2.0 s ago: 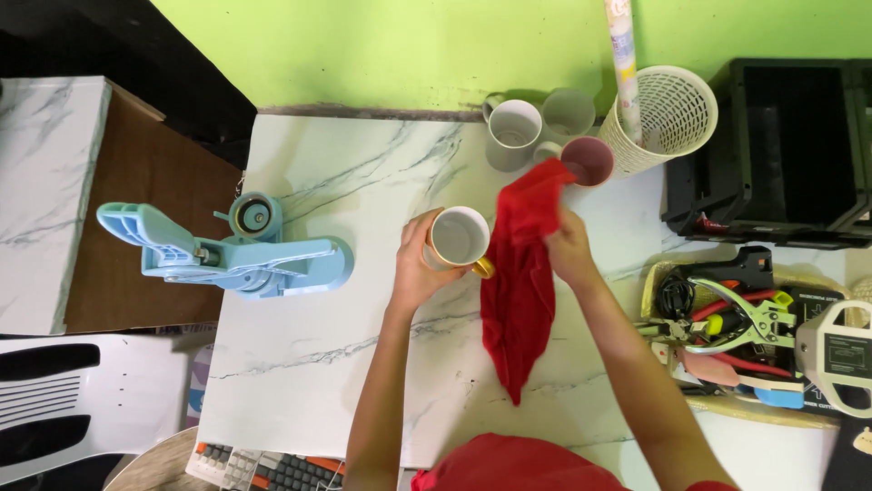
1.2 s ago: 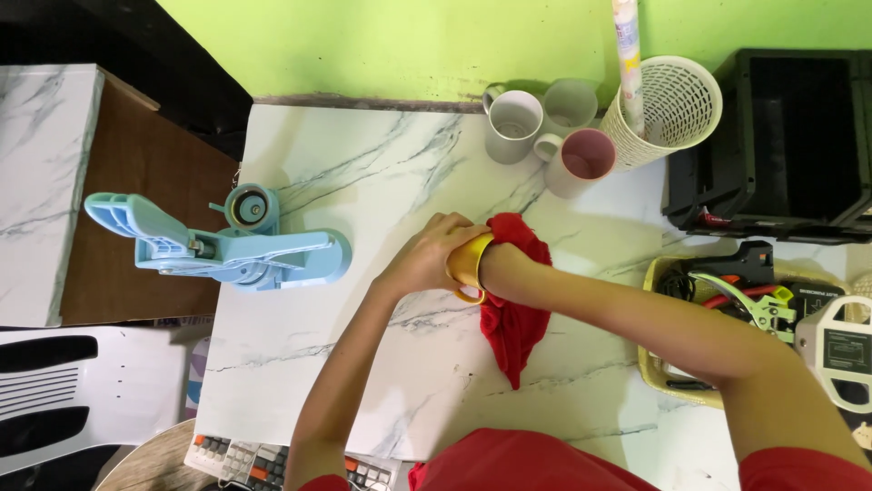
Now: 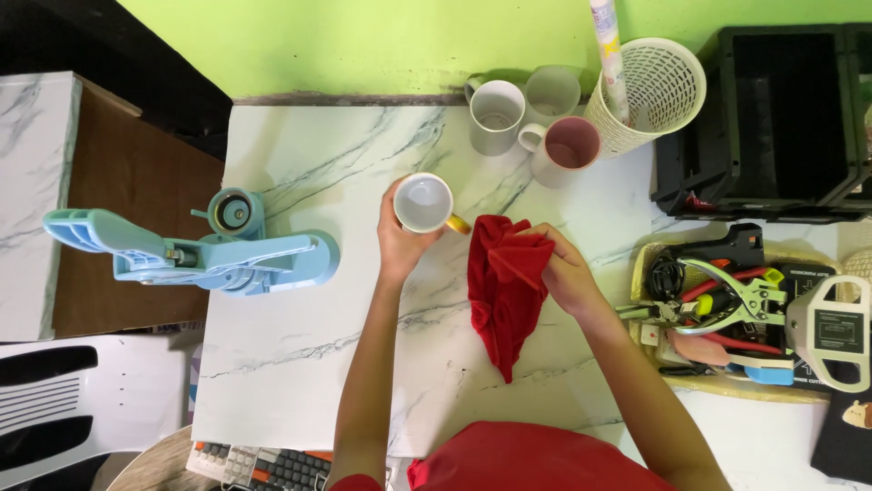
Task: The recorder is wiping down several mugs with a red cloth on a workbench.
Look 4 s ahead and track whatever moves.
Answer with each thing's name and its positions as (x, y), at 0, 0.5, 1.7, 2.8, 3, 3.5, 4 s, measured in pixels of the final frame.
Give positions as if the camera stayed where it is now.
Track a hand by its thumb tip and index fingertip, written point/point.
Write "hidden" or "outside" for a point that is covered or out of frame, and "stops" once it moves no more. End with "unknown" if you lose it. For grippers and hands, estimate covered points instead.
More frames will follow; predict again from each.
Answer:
gold mug: (424, 205) (419, 173) (442, 174) stops
silver mug: (496, 117) (496, 117) (550, 148) (577, 276) (559, 273) (554, 310) (599, 381)
red cloth: (505, 286) (509, 274) (566, 247) (583, 315) (554, 332) (588, 335) (615, 377)
left hand: (449, 224)/(407, 180) (452, 190)/(396, 162) (548, 177)/(541, 165) (553, 315)/(524, 237) (552, 313)/(514, 227) (547, 353)/(535, 248) (589, 369)/(574, 314)
right hand: (532, 249)/(522, 245) (530, 212)/(526, 192) (613, 228)/(606, 197) (632, 264)/(613, 245) (576, 311)/(572, 288) (597, 303)/(595, 252) (546, 359)/(540, 297)

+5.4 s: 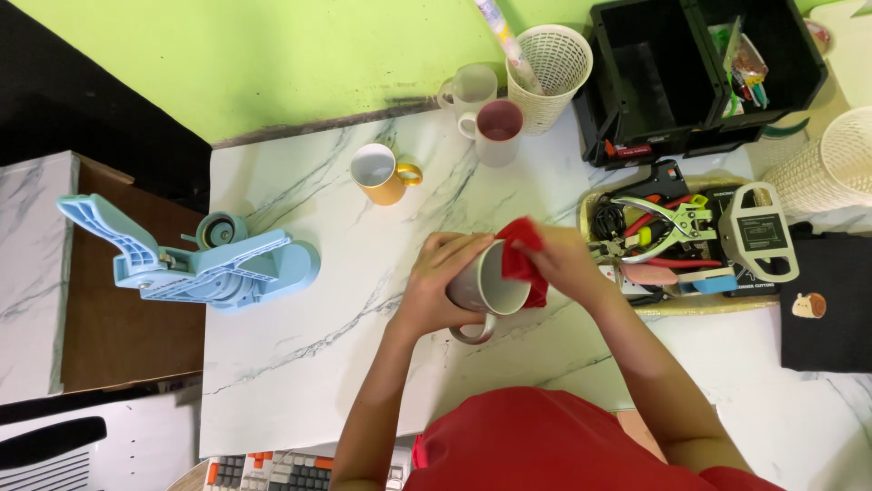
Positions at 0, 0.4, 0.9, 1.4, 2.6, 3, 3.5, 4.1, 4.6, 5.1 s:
silver mug: (488, 278) (460, 278) (478, 282) (493, 252) (465, 248) (476, 261) (484, 251) (505, 240) (538, 207) (494, 233)
red cloth: (523, 259) (498, 284) (511, 308) (499, 297) (482, 300) (494, 314) (486, 313) (497, 307) (508, 275) (482, 295)
left hand: (481, 314)/(489, 242) (465, 313)/(475, 240) (478, 311)/(504, 249) (475, 293)/(492, 225) (438, 247)/(449, 215) (447, 281)/(472, 211) (457, 248)/(485, 212) (446, 263)/(430, 212) (465, 288)/(472, 285) (490, 208)/(492, 165)
right hand: (524, 246)/(522, 235) (516, 342)/(518, 300) (503, 341)/(500, 324) (490, 308)/(483, 299) (461, 318)/(454, 259) (501, 272)/(473, 250) (471, 310)/(465, 250) (496, 299)/(492, 251) (544, 247)/(538, 245) (488, 293)/(482, 263)

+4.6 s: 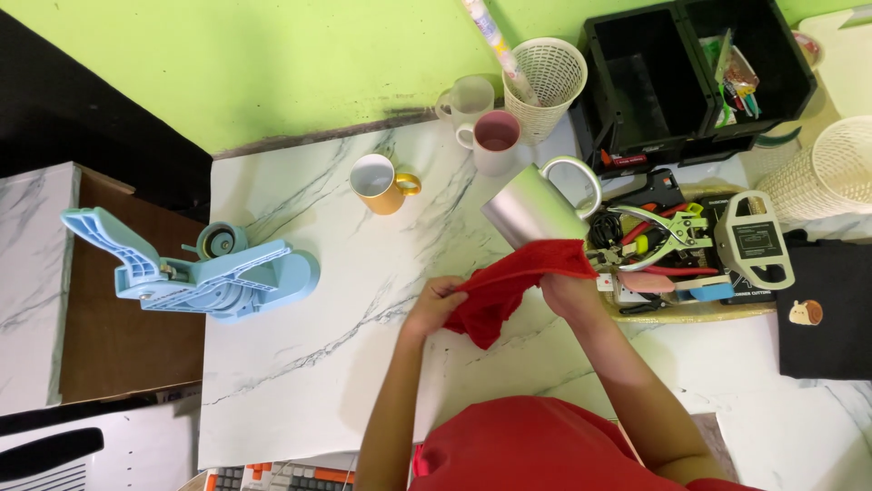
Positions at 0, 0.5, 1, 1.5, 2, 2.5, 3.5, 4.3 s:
silver mug: (535, 215) (492, 241) (482, 251) (442, 243) (436, 245) (436, 234) (442, 253) (440, 251)
red cloth: (507, 284) (480, 302) (481, 306) (496, 298) (483, 281) (465, 282) (472, 310) (473, 310)
left hand: (465, 296)/(471, 294) (487, 216)/(489, 174) (444, 239)/(469, 212) (373, 209)/(406, 200) (373, 211)/(409, 204) (365, 227)/(401, 220) (386, 208)/(410, 230) (406, 216)/(428, 220)
right hand: (542, 255)/(536, 254) (487, 301)/(480, 271) (458, 302)/(457, 251) (524, 272)/(533, 243) (494, 269)/(493, 229) (462, 268)/(455, 233) (435, 280)/(423, 268) (423, 260)/(420, 251)

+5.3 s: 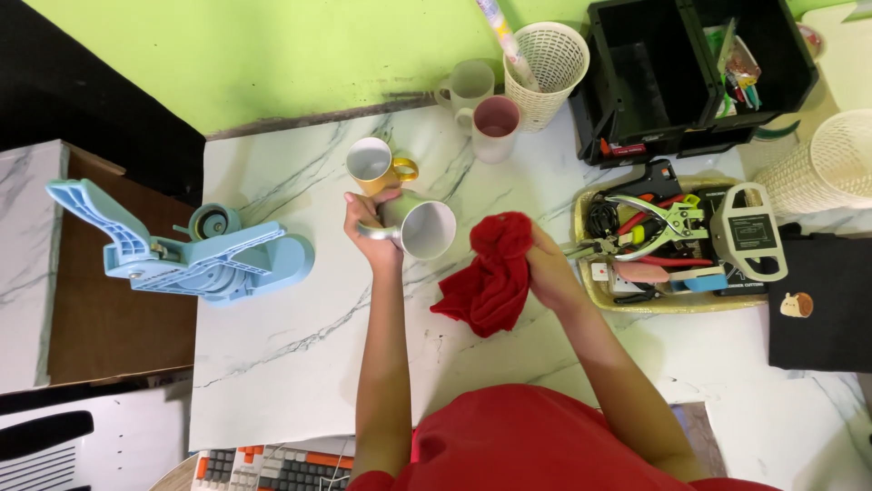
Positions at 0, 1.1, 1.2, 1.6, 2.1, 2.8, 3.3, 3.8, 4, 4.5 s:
silver mug: (418, 225) (424, 249) (429, 247) (440, 253) (431, 232) (428, 240) (439, 247) (441, 241) (443, 238) (448, 234)
red cloth: (490, 277) (512, 241) (515, 236) (504, 250) (486, 292) (500, 252) (487, 258) (484, 273) (467, 287) (458, 298)
left hand: (346, 200)/(372, 217) (361, 202)/(386, 222) (360, 197)/(385, 220) (392, 188)/(403, 223) (357, 180)/(378, 212) (355, 183)/(379, 211) (416, 181)/(427, 215) (416, 177)/(431, 200) (412, 178)/(432, 200) (415, 230)/(407, 213)
right hand: (512, 238)/(496, 225) (545, 234)/(547, 221) (551, 231)/(551, 218) (498, 280)/(473, 268) (517, 269)/(508, 256) (538, 262)/(518, 259) (487, 275)/(462, 255) (473, 278)/(460, 267) (471, 275)/(454, 264) (471, 272)/(449, 251)

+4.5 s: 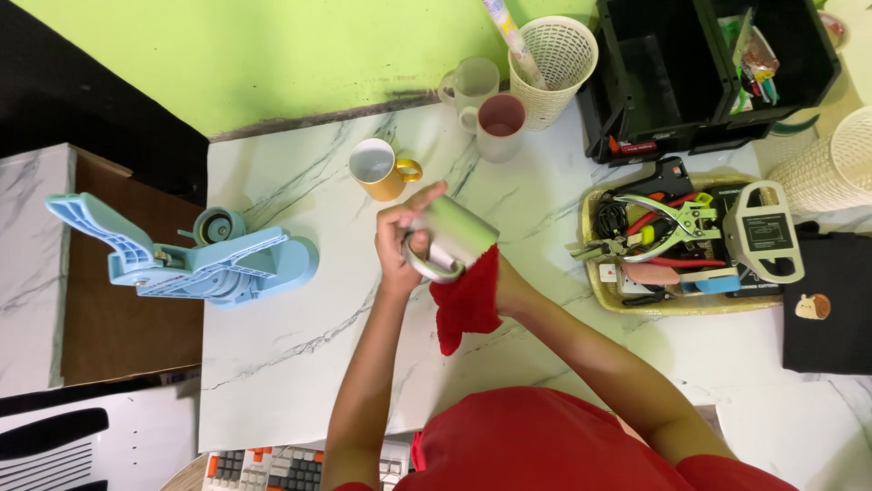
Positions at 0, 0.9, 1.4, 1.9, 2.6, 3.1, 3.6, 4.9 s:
silver mug: (455, 235) (464, 236) (459, 245) (447, 220) (437, 229) (432, 229) (438, 234) (449, 247)
red cloth: (466, 299) (475, 306) (478, 314) (508, 278) (510, 260) (515, 244) (506, 252) (503, 240)
left hand: (422, 233)/(414, 215) (444, 219)/(435, 175) (427, 251)/(440, 203) (399, 196)/(433, 184) (397, 203)/(438, 201) (391, 208)/(429, 205) (391, 214)/(432, 215) (421, 215)/(459, 227)
right hand: (478, 272)/(457, 251) (456, 296)/(444, 248) (461, 271)/(457, 236) (502, 266)/(506, 243) (526, 268)/(513, 223) (500, 269)/(491, 263) (498, 254)/(496, 243) (488, 276)/(464, 259)

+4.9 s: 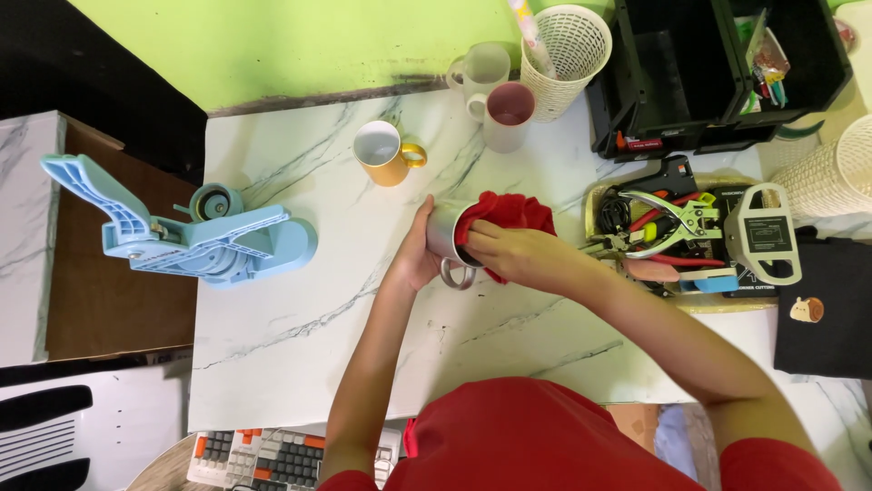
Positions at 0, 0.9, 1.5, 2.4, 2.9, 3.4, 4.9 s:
silver mug: (452, 230) (442, 238) (406, 209) (428, 226) (451, 225) (455, 229) (361, 213)
red cloth: (510, 224) (515, 236) (499, 241) (495, 246) (491, 254) (467, 277) (446, 287)
left hand: (426, 197)/(463, 211) (424, 203)/(428, 204) (365, 173)/(397, 174) (387, 187)/(423, 187) (421, 192)/(438, 189) (438, 195)/(431, 184) (363, 247)/(339, 205)
right hand: (492, 259)/(469, 241) (454, 264)/(441, 252) (505, 251)/(490, 245) (514, 243)/(512, 229) (474, 275)/(458, 247) (455, 252)/(438, 231) (365, 241)/(351, 158)

